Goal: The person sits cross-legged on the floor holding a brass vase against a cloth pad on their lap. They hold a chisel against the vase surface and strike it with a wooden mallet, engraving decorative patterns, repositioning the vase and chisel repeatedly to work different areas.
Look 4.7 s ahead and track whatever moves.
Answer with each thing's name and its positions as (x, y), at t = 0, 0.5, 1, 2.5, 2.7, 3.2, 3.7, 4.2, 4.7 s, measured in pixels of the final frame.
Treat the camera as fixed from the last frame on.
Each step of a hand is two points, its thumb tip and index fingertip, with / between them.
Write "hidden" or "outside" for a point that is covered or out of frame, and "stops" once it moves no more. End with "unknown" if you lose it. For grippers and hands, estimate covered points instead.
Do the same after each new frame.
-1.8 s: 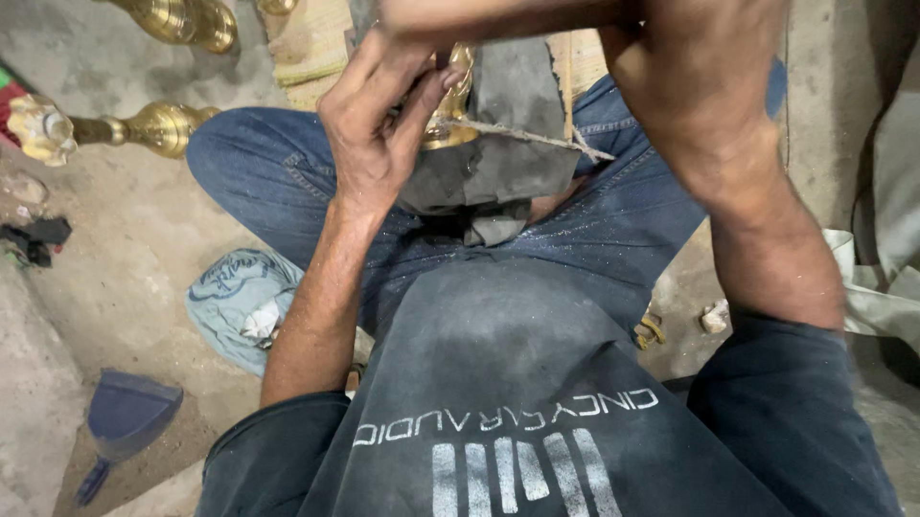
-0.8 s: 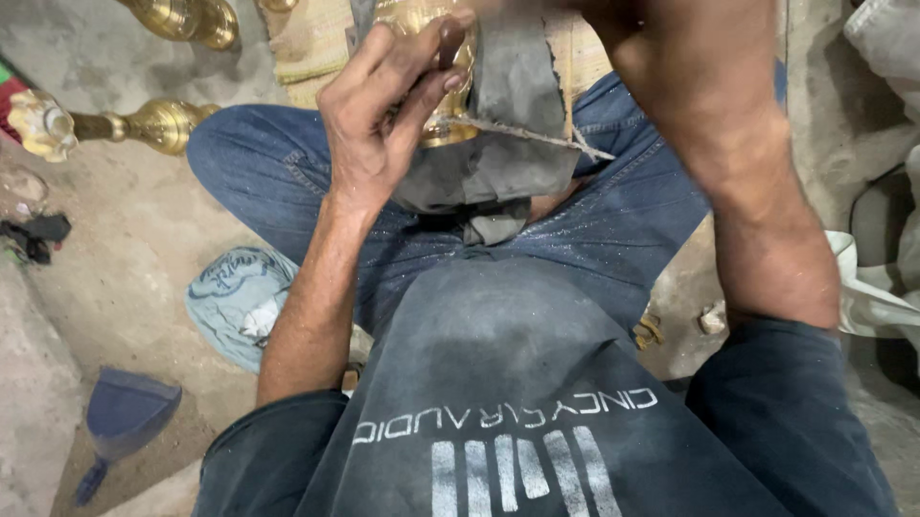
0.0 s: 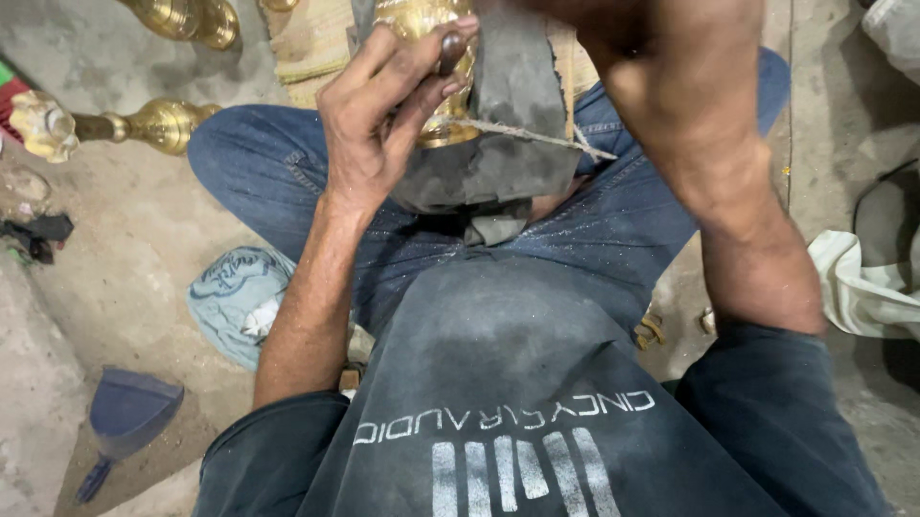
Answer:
wooden block mallet: (589, 14) (567, 19) (568, 28) hidden (531, 24) (564, 24) (529, 36) (567, 34) (557, 10)
metal chisel: (450, 55) (450, 64) hidden (431, 71) hidden hidden hidden hidden (320, 62)
left hand: (456, 85)/(444, 54) (455, 87)/(443, 55) (459, 87)/(447, 46) (446, 87)/(429, 48) (439, 88)/(428, 66) (446, 83)/(432, 53) (447, 89)/(433, 64) (442, 102)/(434, 86) (357, 77)/(339, 47)
right hand: (654, 44)/(640, 2) (646, 41)/(647, 3) (647, 43)/(647, 6) (606, 7)/(607, 6) (633, 23)/(636, 13) (640, 36)/(631, 13) (625, 44)/outside (632, 49)/outside (610, 24)/outside

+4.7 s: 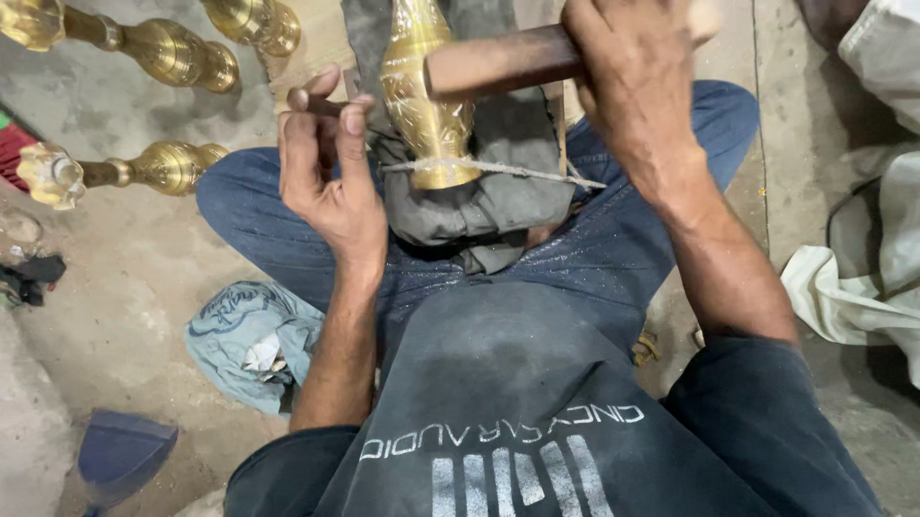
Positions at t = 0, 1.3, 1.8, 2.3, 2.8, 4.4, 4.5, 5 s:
wooden block mallet: (546, 55) (452, 36) (573, 60) (555, 69) (541, 72) (600, 64) (567, 65) (573, 63)
metal chisel: (325, 108) (375, 102) (456, 86) (445, 101) hidden (463, 86) (457, 98) (457, 93)
engraved brass vase: (424, 83) (410, 110) (419, 95) stops
left hand: (360, 120)/(344, 93) (385, 115)/(378, 91) (459, 118)/(446, 74) (457, 122)/(443, 85) (457, 121)/(452, 93) (465, 120)/(454, 83) stops
right hand: (595, 66)/(579, 22) (428, 88)/(470, 4) (591, 107)/(607, 39) (597, 92)/(606, 55) (619, 90)/(619, 51) (630, 86)/(633, 57) (630, 87)/(633, 60) (645, 94)/(643, 62)

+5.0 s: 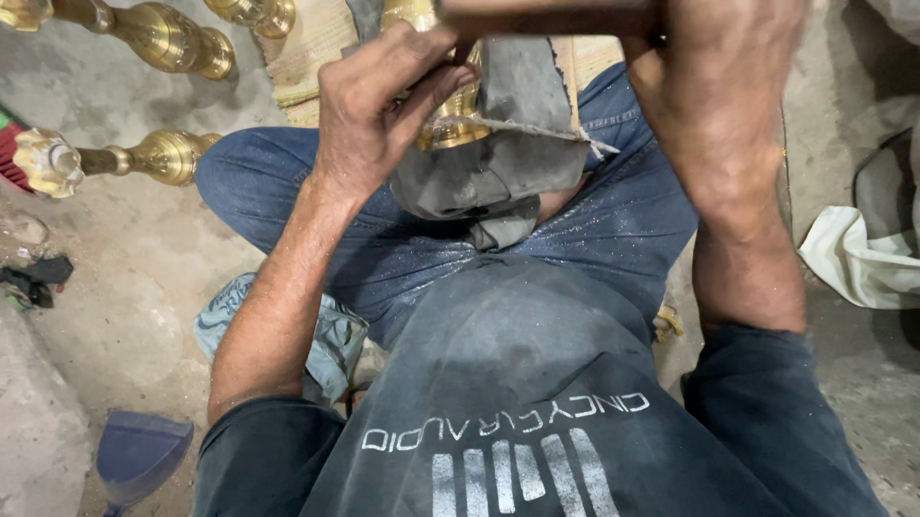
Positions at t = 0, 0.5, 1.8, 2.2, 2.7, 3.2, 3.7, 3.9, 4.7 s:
wooden block mallet: (582, 14) hidden (605, 17) (599, 19) (669, 26) (591, 22) outside outside outside
metal chisel: (461, 52) (464, 44) (469, 46) (469, 56) (482, 43) (422, 43) (372, 43) (381, 58) (469, 36)
engraved brass vase: (425, 29) (425, 29) (425, 29) (425, 29) (425, 29) (425, 29) (418, 21) (416, 27) (431, 8)
left hand: (466, 80)/(453, 39) (469, 81)/(456, 31) (473, 80)/(464, 29) (475, 81)/(469, 23) (473, 84)/(468, 30) (474, 95)/(469, 42) (373, 67)/(368, 44) (396, 79)/(384, 49) (477, 80)/(471, 7)

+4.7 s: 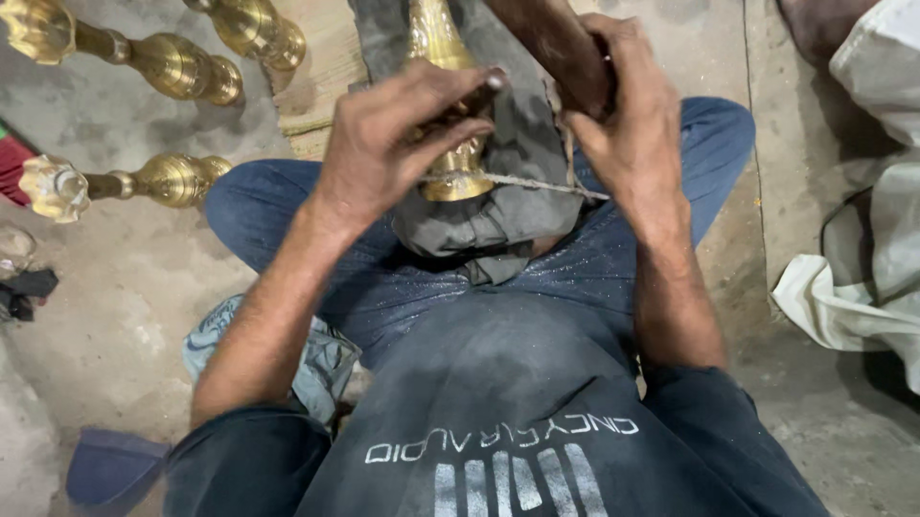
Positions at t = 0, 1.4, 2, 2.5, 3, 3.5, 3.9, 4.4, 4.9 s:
wooden block mallet: (561, 46) (647, 53) (590, 57) (656, 54) (585, 63) (616, 62) (598, 65) (668, 74) (662, 73)
metal chisel: (477, 95) (487, 79) (482, 88) (492, 77) (492, 89) (507, 83) (500, 89) (512, 86) (514, 90)
left hand: (482, 133)/(481, 70) (480, 119)/(474, 76) (488, 118)/(485, 64) (489, 117)/(483, 71) (490, 118)/(485, 76) (490, 119)/(493, 74) (489, 119)/(495, 72) (490, 122)/(498, 73) (489, 125)/(501, 79)
right hand: (556, 99)/(586, 29) (613, 65)/(641, 39) (623, 60)/(650, 17) (607, 65)/(644, 54) (624, 73)/(650, 21) (630, 69)/(669, 34) (619, 76)/(651, 48) (619, 77)/(651, 49) (613, 81)/(646, 60)

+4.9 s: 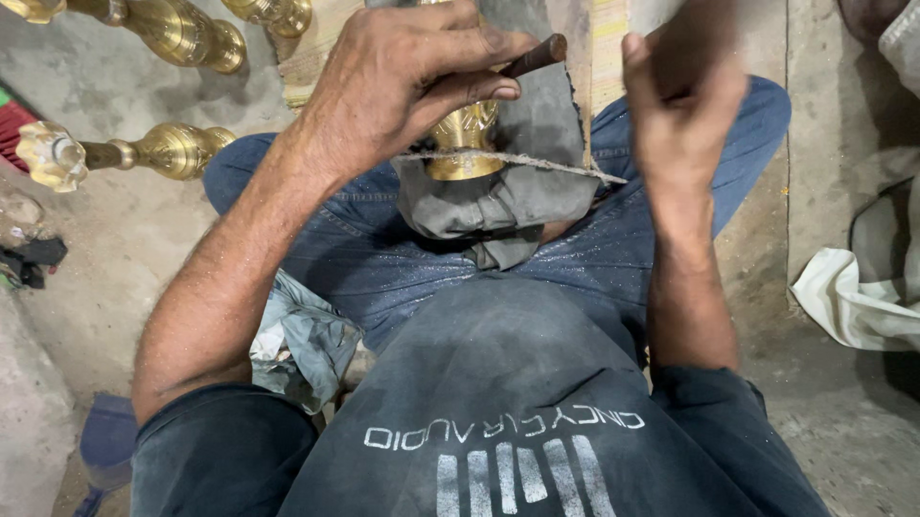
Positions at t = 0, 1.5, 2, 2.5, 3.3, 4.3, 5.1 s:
wooden block mallet: (693, 46) (680, 66) (645, 82) (668, 71) outside outside outside
metal chisel: (529, 60) (531, 73) (528, 77) (526, 80) (385, 38) (437, 50) (446, 55)
engraved brass vase: (457, 69) (457, 69) (457, 69) (457, 69) (450, 64) (437, 62) (437, 62)
left hand: (501, 98)/(516, 48) (498, 108)/(519, 61) (494, 107)/(520, 61) (503, 106)/(526, 58) (425, 64)/(400, 27) (468, 72)/(441, 37) (469, 72)/(438, 33)
right hand: (638, 53)/(676, 31) (650, 60)/(708, 21) (642, 63)/(693, 50) (650, 79)/(698, 37) (465, 71)/outside outside outside

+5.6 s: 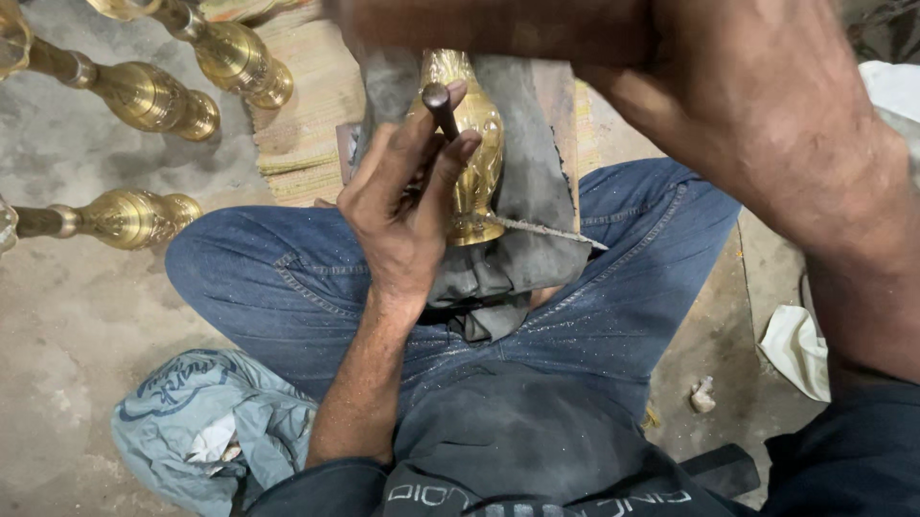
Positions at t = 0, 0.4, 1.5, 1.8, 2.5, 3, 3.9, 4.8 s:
wooden block mallet: (546, 23) (527, 35) (597, 13) (552, 34) (563, 39) (550, 71) (559, 88) (647, 73)
metal chisel: (443, 115) (449, 121) (460, 115) (466, 121) (471, 128) (468, 140) (486, 150) (486, 149)
left hand: (465, 154)/(441, 107) (462, 150)/(446, 106) (474, 153)/(462, 110) (475, 153)/(465, 108) (475, 157)/(467, 111) (477, 160)/(470, 121) (481, 185)/(474, 132) (486, 188)/(478, 137)
right hand: (636, 60)/(660, 25) (623, 57)/(644, 16) (617, 49)/(636, 28) (630, 37)/(637, 10) (645, 56)/(641, 18) (651, 81)/(648, 34) (615, 126)/(614, 80) (669, 111)/(681, 62)

